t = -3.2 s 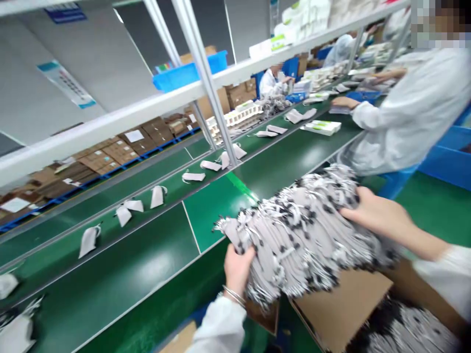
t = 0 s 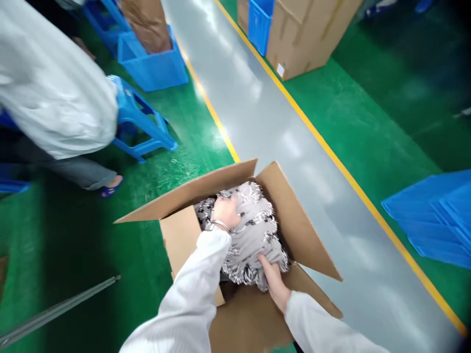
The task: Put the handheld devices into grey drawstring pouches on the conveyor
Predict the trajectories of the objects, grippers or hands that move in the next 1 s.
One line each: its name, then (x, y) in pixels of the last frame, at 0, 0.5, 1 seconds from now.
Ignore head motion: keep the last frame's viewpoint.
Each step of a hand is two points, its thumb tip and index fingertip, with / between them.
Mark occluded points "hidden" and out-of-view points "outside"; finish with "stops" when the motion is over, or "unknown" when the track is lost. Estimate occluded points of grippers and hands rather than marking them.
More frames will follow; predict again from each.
bundle of grey drawstring pouches: (250, 235) outside hidden
right hand: (260, 254)/(260, 249) outside/(158, 321) unknown

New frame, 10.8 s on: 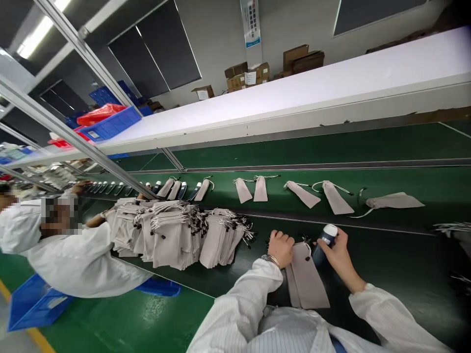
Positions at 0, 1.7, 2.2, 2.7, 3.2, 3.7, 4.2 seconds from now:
blue and white handheld device: (194, 192) (194, 192) (194, 192) (202, 182) (248, 199) hidden hidden
grey drawstring pouch: hidden (298, 256) (281, 274) (280, 273) (276, 270) (278, 244) (283, 191)
left hand: (290, 248)/(292, 246) (292, 240)/(301, 237) (265, 251)/(270, 253) (265, 252)/(269, 252) (265, 246)/(264, 250) (250, 228)/(252, 231) (260, 245)/(263, 243)
right hand: (315, 238)/(330, 228) (319, 179)/(318, 169) (226, 197)/(228, 195) (218, 191)/(222, 187) (268, 212)/(273, 205) (293, 224)/(296, 226) (232, 194)/(234, 188)

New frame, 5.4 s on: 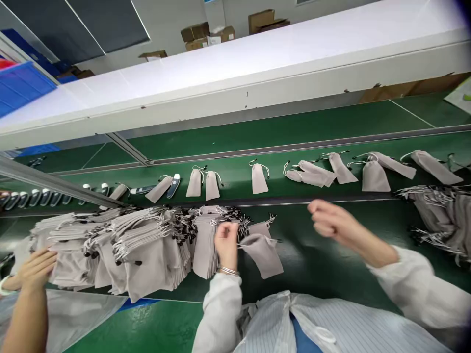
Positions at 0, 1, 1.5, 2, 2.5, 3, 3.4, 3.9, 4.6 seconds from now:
grey drawstring pouch: (255, 245) (278, 279) (319, 200) hidden hidden hidden hidden hidden hidden
blue and white handheld device: (173, 186) (173, 186) (173, 186) (191, 184) (211, 180) (267, 217) (273, 217) hidden hidden
grey drawstring pouch: hidden hidden (269, 256) (268, 254) (260, 256) (265, 258) (267, 256) (296, 194) hidden
blue and white handheld device: (143, 189) (143, 189) (143, 189) (143, 189) (143, 189) (143, 189) (143, 189) (143, 189) (190, 186)
left hand: (240, 224)/(238, 230) (289, 258)/(278, 257) (263, 238)/(263, 232) (254, 241)/(259, 239) (249, 248)/(251, 248) (263, 236)/(263, 239) (268, 230)/(268, 234) (256, 228)/(258, 223) (259, 241)/(265, 238)
right hand: (313, 213)/(313, 215) (279, 258)/(283, 261) (313, 176)/(316, 186) (201, 188)/(205, 182) (223, 175)/(225, 173) (274, 212)/(273, 205) (273, 213)/(266, 216) (314, 177)/(315, 175) (199, 189)/(192, 187)

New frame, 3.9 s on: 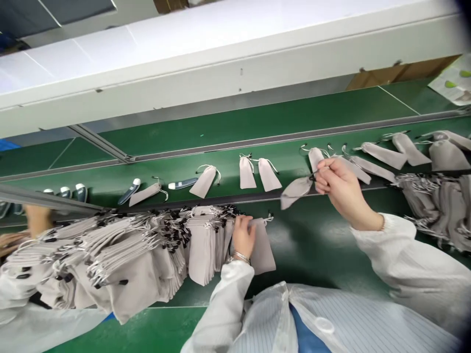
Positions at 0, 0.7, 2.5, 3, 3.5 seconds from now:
left hand: (252, 225)/(254, 220) (256, 237)/(262, 234) unknown
right hand: (315, 173)/(316, 170) (189, 187)/(182, 185) unknown

